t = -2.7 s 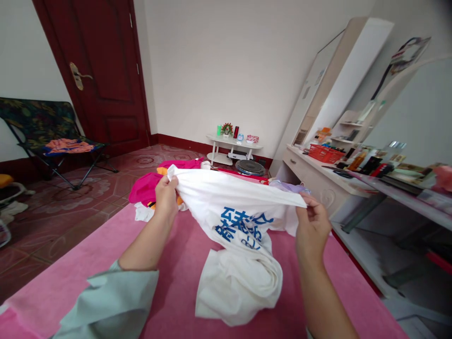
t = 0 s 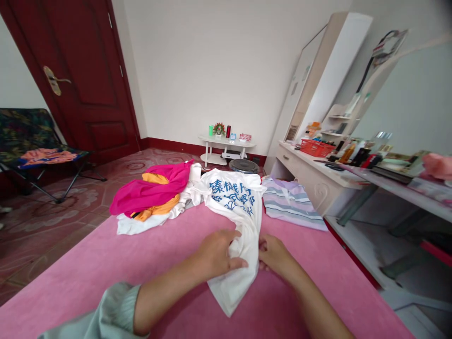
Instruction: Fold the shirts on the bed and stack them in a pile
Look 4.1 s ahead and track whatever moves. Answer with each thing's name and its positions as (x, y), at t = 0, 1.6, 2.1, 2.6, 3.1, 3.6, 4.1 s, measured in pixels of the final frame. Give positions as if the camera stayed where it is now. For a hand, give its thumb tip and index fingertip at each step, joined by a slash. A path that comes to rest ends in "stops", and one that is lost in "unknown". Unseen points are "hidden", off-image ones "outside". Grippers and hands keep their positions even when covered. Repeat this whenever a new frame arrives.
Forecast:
white T-shirt with blue print: (242, 221) (229, 266) (226, 260) (224, 257) (227, 244) (228, 246) (224, 246)
left hand: (241, 262)/(241, 239) (127, 335)/outside unknown
right hand: (251, 251)/(250, 250) (307, 330)/(298, 325) outside/(359, 325) (303, 266)/(298, 262) (265, 211)/(257, 207) (285, 205)/(292, 196) (244, 223)/(249, 214)

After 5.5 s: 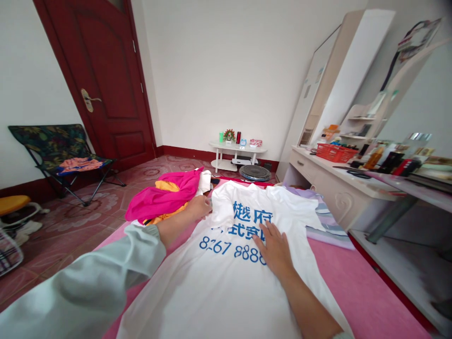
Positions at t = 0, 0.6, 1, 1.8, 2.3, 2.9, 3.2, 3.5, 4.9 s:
right hand: (256, 235)/(260, 225) (256, 235)/(261, 225) (256, 235)/(260, 225) (252, 221)/(255, 223) (227, 195)/(228, 182) (229, 190)/(234, 182) (226, 194)/(227, 188) (226, 186)/(229, 179) (263, 192)/(264, 186)

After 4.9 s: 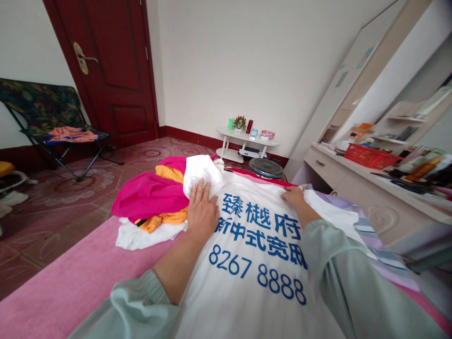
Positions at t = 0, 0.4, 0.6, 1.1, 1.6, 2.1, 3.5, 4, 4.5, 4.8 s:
white T-shirt with blue print: (254, 273) (254, 274) (255, 274) (255, 288) (253, 290) (255, 297) (251, 316) (251, 321) outside (256, 308)
left hand: (218, 206)/(219, 198) (219, 206)/(219, 198) (219, 206)/(218, 198) (222, 208)/(225, 195) (206, 213)/(209, 216) unknown
right hand: (286, 193)/(287, 187) (262, 193)/(265, 185) (259, 197)/(265, 188) (300, 300)/(296, 260) (303, 298)/(299, 262) (312, 297)/(309, 260) outside unknown

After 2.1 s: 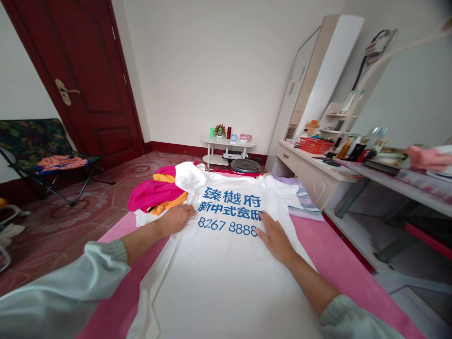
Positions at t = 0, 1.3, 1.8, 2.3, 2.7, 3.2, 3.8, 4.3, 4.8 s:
white T-shirt with blue print: (228, 239) (227, 251) (227, 251) (224, 249) (226, 240) (227, 236) (228, 236) (229, 235) (225, 236)
right hand: (257, 229)/(259, 214) (332, 298)/(341, 308) outside (296, 282)/(294, 274) (236, 243)/(238, 224) (243, 222)/(245, 209) (245, 216)/(247, 207) stops

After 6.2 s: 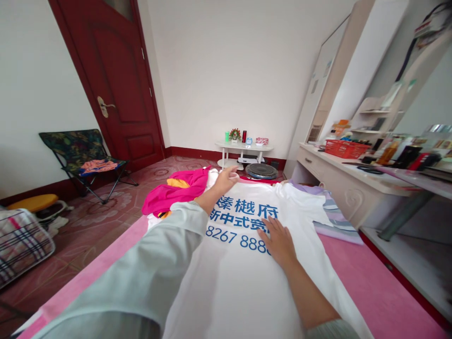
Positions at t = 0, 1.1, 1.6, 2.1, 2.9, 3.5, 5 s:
white T-shirt with blue print: (239, 250) (231, 255) (237, 257) (251, 250) (252, 243) (251, 245) (256, 249)
left hand: (235, 179)/(237, 168) (145, 273)/(132, 282) (191, 271)/(183, 276) (260, 301)/(266, 304) (224, 221)/(226, 212) (224, 223)/(229, 224) (222, 221)/(227, 216)
right hand: (261, 229)/(263, 220) (231, 202)/(235, 200) (243, 167)/(248, 164) (260, 194)/(269, 184) (238, 181)/(236, 171) (233, 179)/(236, 172) (255, 186)/(261, 184)

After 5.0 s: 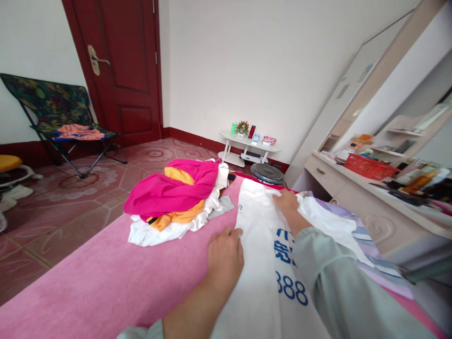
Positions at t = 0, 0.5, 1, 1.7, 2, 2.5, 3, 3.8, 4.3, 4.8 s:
white T-shirt with blue print: (275, 282) (277, 283) (280, 286) (289, 308) outside outside outside (314, 324) (296, 301) (303, 313)
left hand: (237, 241)/(242, 233) (238, 241)/(244, 235) (234, 236)/(239, 229) (265, 278)/(270, 255) (265, 285)/(269, 260) (292, 287)/(273, 262) (279, 251)/(277, 249) (271, 253)/(267, 233) (270, 252)/(269, 237) (268, 249)/(268, 229)
right hand: (273, 194)/(279, 192) (287, 208)/(289, 201) (292, 232)/(283, 225) (350, 254)/(343, 242) outside outside unknown

